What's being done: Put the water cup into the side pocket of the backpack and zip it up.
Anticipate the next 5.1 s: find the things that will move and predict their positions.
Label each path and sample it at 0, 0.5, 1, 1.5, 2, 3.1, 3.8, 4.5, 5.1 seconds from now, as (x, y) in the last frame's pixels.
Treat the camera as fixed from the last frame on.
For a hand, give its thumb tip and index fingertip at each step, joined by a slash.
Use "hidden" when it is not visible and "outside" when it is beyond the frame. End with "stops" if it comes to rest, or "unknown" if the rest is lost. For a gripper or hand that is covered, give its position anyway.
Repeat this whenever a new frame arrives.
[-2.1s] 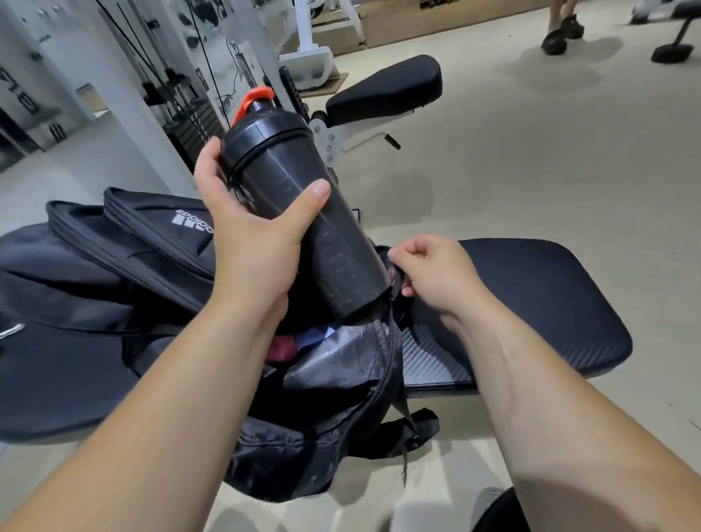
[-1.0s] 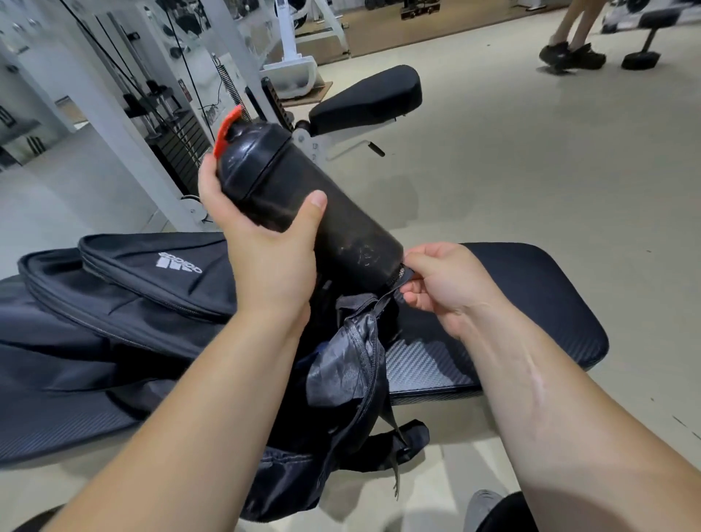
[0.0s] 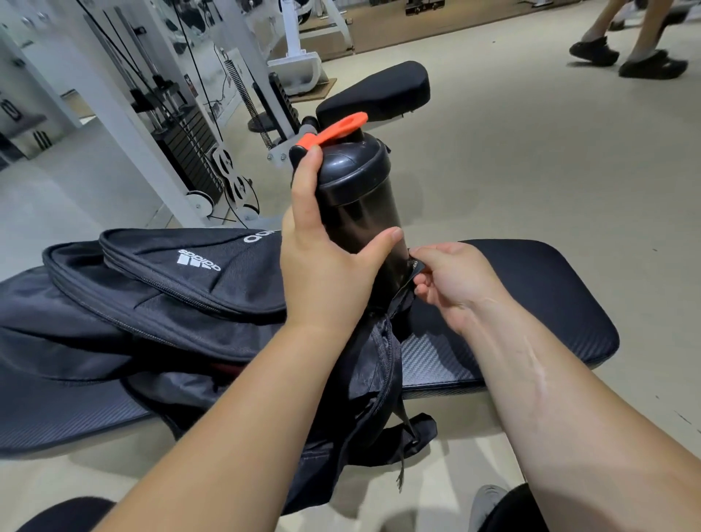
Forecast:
black shaker bottle with orange cap: (356, 208) (379, 209) (351, 219) (376, 235) (347, 226) (359, 229) (365, 226) (389, 235) (377, 243)
black Adidas backpack: (225, 346) (236, 312) (230, 327) (229, 327) (220, 327) (240, 332) (248, 305) (234, 313) (237, 320)
left hand: (397, 235)/(316, 148) (386, 231)/(358, 144) (352, 233)/(302, 159) (380, 272)/(362, 205) (347, 232)/(307, 181) (368, 252)/(322, 213) (357, 219)/(338, 177) (369, 261)/(368, 177) (301, 300)/(316, 283)
right hand: (409, 251)/(406, 254) (411, 251)/(412, 253) (414, 250)/(415, 253) (418, 245)/(421, 248) (405, 237)/(409, 239) (419, 228)/(421, 211) (411, 235)/(400, 228) (364, 217)/(378, 139) (377, 242)/(356, 174)

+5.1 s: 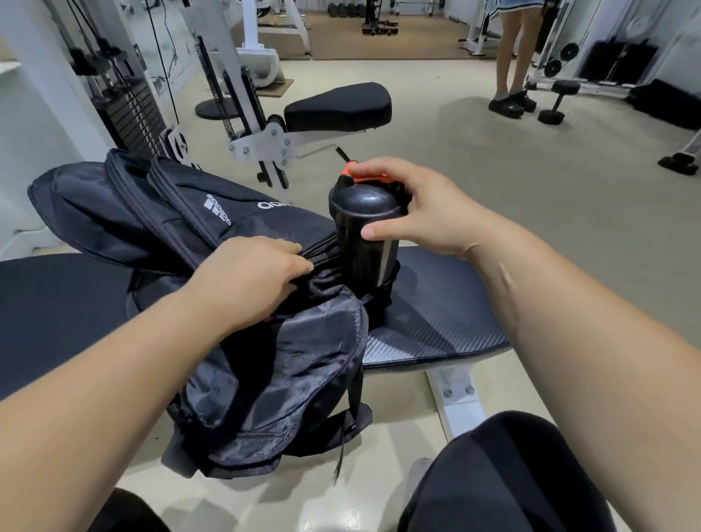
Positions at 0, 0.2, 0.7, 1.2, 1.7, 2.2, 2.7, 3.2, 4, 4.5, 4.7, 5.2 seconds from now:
black shaker bottle with orange cap: (367, 236) (377, 232) (375, 244) (365, 244) (380, 232) (367, 225) (351, 206) (322, 211) (338, 207) (335, 209) (314, 206) (312, 205)
black Adidas backpack: (230, 296) (236, 298) (241, 303) (235, 304) (249, 301) (227, 312) (230, 310) (226, 313) (255, 306) (254, 308) (241, 307) (246, 305)
left hand: (292, 281)/(305, 268) (305, 250)/(292, 249) (304, 234)/(297, 233) (288, 245)/(282, 243) (266, 227)/(253, 190) (120, 222)/(133, 189) (146, 273)/(151, 233) (115, 307)/(136, 296) (124, 292)/(120, 267) (139, 293)/(136, 311) (121, 281)/(121, 302) (148, 300)/(141, 284)
right hand: (367, 235)/(354, 177) (379, 230)/(373, 170) (355, 252)/(373, 191) (358, 252)/(352, 194) (367, 230)/(382, 175) (164, 249)/(143, 178) (244, 234)/(221, 219) (127, 304)/(128, 249) (151, 296)/(142, 264) (126, 296)/(183, 280) (125, 302)/(131, 276) (134, 285)/(148, 278)

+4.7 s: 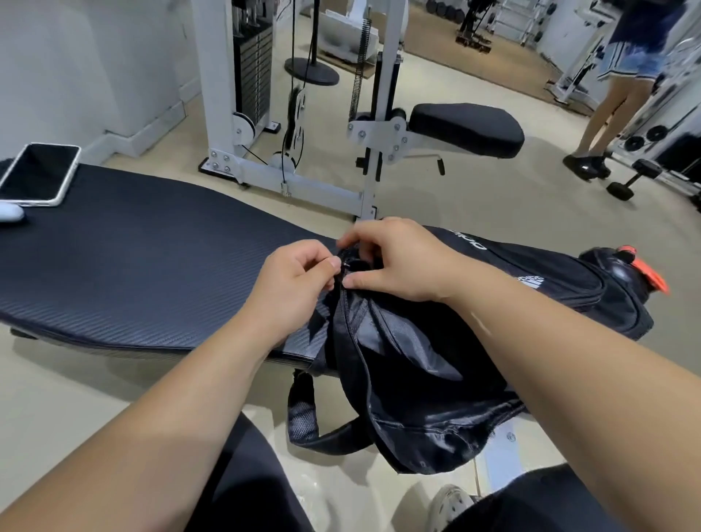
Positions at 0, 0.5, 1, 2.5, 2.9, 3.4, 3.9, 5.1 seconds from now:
black shaker bottle with orange cap: (613, 276) (621, 277) (628, 271) (648, 286) (648, 283) (660, 287) (643, 297) (649, 285)
black Adidas backpack: (460, 329) (474, 331) (494, 338) (520, 368) (519, 367) (507, 366) (490, 360) (507, 362)
left hand: (334, 259)/(332, 280) (352, 286)/(366, 273) (397, 288)/(405, 284) (430, 333)/(425, 323) (427, 321)/(418, 313) (370, 283)/(368, 279) (348, 317)/(377, 309) (412, 303)/(408, 305)
right hand: (340, 282)/(341, 257) (356, 270)/(371, 269) (405, 279)/(419, 279) (436, 322)/(464, 344) (436, 329)/(468, 355) (483, 330)/(517, 365) (424, 357)/(420, 347) (416, 337)/(439, 329)

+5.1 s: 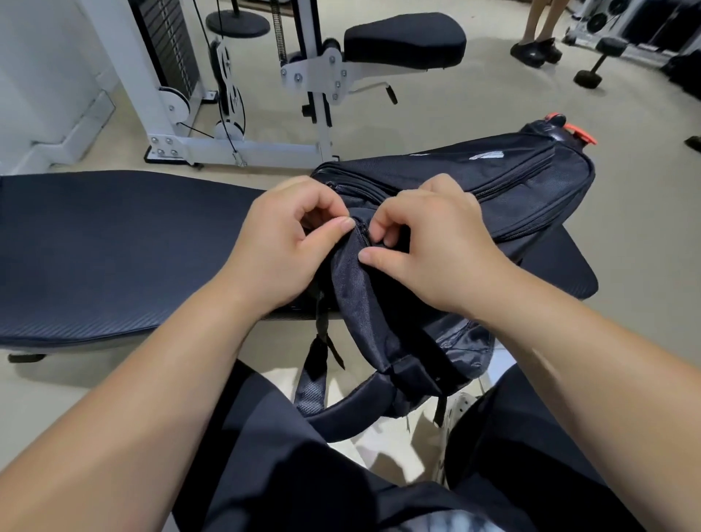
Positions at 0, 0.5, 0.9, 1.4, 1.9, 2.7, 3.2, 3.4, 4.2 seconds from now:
black shaker bottle with orange cap: (553, 136) (552, 142) (549, 157) (550, 165) (565, 167) (556, 197) (551, 172) (556, 184) (526, 174)
black Adidas backpack: (444, 252) (447, 252) (447, 263) (414, 267) (421, 271) (364, 264) (365, 229) (368, 235) (377, 221)
left hand: (346, 220)/(342, 223) (347, 228)/(341, 227) (353, 250)/(354, 240) (290, 204)/(281, 199) (364, 249)/(357, 235) (409, 245)/(390, 210) (336, 203)/(314, 199) (361, 200)/(343, 188) (431, 207)/(412, 205)
right hand: (354, 251)/(376, 238) (363, 230)/(384, 260) (367, 238)/(372, 270) (388, 256)/(400, 279) (387, 240)/(399, 266) (408, 221)/(415, 246) (479, 216)/(479, 237) (470, 225)/(477, 246) (481, 218)/(485, 235)

